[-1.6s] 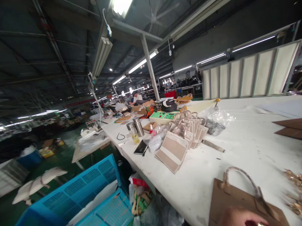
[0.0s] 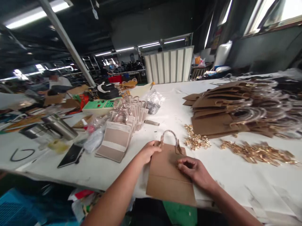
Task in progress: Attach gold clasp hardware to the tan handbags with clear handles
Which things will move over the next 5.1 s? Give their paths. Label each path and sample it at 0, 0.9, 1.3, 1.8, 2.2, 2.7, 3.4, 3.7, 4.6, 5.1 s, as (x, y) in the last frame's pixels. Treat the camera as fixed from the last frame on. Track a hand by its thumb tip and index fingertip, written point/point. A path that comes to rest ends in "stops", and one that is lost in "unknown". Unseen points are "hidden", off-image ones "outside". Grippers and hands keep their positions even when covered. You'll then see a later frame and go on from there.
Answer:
tan handbag panel with handle: (170, 175) (168, 172) (168, 173) (169, 172) (169, 171) (169, 172) (170, 175) (170, 175) (179, 174) (185, 181)
gold twist lock: hidden (167, 148) (165, 148) (164, 148) (166, 148) (167, 149) (167, 152) (167, 151) (183, 157) (183, 157)
left hand: (162, 151)/(161, 145) (161, 151)/(163, 149) (161, 151)/(163, 150) (162, 151)/(163, 149) (163, 150)/(163, 149) (163, 151)/(164, 150) (164, 152)/(165, 150) (164, 152)/(165, 150) (171, 152)/(167, 147) (174, 155)/(170, 153)
right hand: (178, 165)/(177, 164) (171, 150)/(167, 148) (169, 148)/(166, 148) (169, 150)/(164, 151) (170, 150)/(165, 149) (170, 152)/(167, 151) (171, 153)/(168, 154) (171, 153)/(167, 153) (208, 152)/(206, 147) (220, 146)/(221, 144)

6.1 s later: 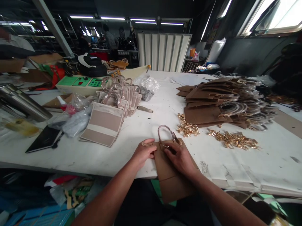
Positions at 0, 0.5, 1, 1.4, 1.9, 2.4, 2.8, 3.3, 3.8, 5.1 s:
tan handbag panel with handle: (174, 171) (173, 173) (172, 173) (172, 174) (174, 174) (177, 167) (184, 165) (194, 174) (188, 172) (193, 176)
gold clasp: (166, 146) (156, 148) (157, 147) (157, 146) (158, 146) (170, 146) (173, 150) (187, 156) stops
gold clasp: hidden hidden hidden hidden hidden hidden hidden (214, 130) (200, 148) (188, 144)
left hand: (157, 148)/(155, 140) (156, 149)/(155, 140) (154, 147)/(155, 140) (154, 148)/(155, 139) (155, 146)/(155, 139) (158, 142)/(152, 137) (167, 150)/(160, 145) (177, 140)/(178, 135) (182, 142)/(181, 143) (182, 146)/(178, 147)
right hand: (166, 149)/(164, 145) (161, 150)/(158, 149) (160, 151)/(158, 150) (161, 150)/(160, 152) (160, 149)/(159, 146) (167, 149)/(166, 145) (215, 131)/(214, 128) (223, 133)/(221, 133) (201, 150)/(201, 150) (192, 147)/(189, 145)

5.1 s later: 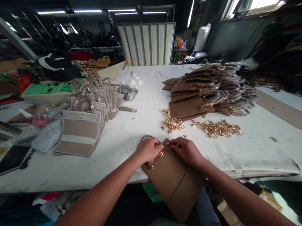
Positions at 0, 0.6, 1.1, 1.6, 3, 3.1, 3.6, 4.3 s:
tan handbag panel with handle: (174, 177) (175, 176) (177, 176) (177, 175) (15, 214) outside (61, 141) (79, 121)
left hand: (162, 147)/(159, 148) (165, 144)/(159, 144) (168, 144)/(162, 141) (168, 143)/(163, 142) (30, 194)/(48, 184) outside/(15, 183) (93, 138)/(73, 130) (101, 121)/(80, 115)
right hand: (172, 146)/(170, 144) (173, 147)/(170, 146) (175, 145)/(172, 142) (177, 144)/(172, 143) (113, 149)/(120, 137) (121, 151)/(127, 144) (140, 150)/(141, 154) (142, 147)/(141, 152)

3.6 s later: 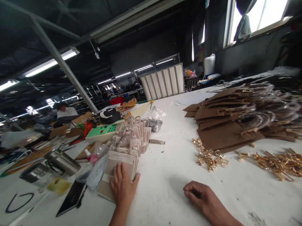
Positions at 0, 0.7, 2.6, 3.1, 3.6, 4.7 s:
tan handbag panel with handle: (117, 176) (122, 158) hidden (121, 167) stops
bunch of tan handbag panels: hidden hidden hidden (220, 87) (188, 168) outside
left hand: (135, 172)/(121, 164) (139, 154)/(125, 149) unknown

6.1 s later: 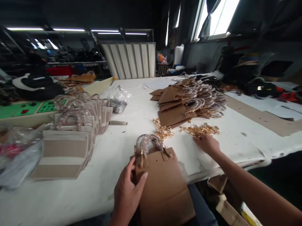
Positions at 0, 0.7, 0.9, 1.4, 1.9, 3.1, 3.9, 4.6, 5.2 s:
bunch of tan handbag panels: (163, 187) (154, 205) (156, 209) (157, 204) (155, 203) (155, 209) (158, 201) (165, 194) (162, 195)
gold clasp: (196, 136) (158, 167) (151, 171) (152, 173) (152, 177) (151, 181) (146, 175) (146, 182) (146, 182)
left hand: (143, 173)/(133, 160) (147, 180)/(141, 180) (147, 177)/(138, 184) (136, 183)/(131, 172) (139, 183)/(135, 174) (143, 188)/(141, 179) (142, 183)/(138, 172) (149, 176)/(154, 165) (167, 161)/(167, 159)
right hand: (194, 137)/(195, 136) (153, 179)/(154, 166) (146, 181)/(147, 177) (147, 184)/(145, 175) (150, 183)/(149, 181) (149, 190)/(147, 187) (147, 183)/(150, 177) (192, 133)/(192, 130) (192, 136)/(190, 133)

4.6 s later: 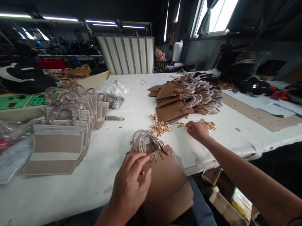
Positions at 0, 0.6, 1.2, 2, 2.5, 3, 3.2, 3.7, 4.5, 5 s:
bunch of tan handbag panels: (161, 185) (159, 187) (161, 183) (165, 190) (164, 189) (161, 189) (161, 189) (161, 189) (162, 191) (161, 192)
gold clasp: hidden (188, 130) (184, 136) (176, 147) (169, 143) (166, 152) (164, 148) (162, 149) (166, 152) (168, 154)
left hand: (146, 169)/(151, 157) (164, 155)/(164, 153) (162, 148)/(162, 146) (172, 141)/(173, 139) (161, 157)/(159, 140) (153, 159)/(157, 139) (157, 155)/(157, 140) (159, 156)/(158, 138) (164, 158)/(164, 138) (164, 160)/(170, 142)
right hand: (189, 128)/(189, 126) (189, 131)/(187, 128) (186, 139)/(187, 140) (169, 157)/(167, 156) (170, 146)/(170, 147) (168, 155)/(165, 151) (168, 151)/(164, 148) (167, 152)/(163, 149) (173, 158)/(167, 157) (174, 159)/(167, 154)

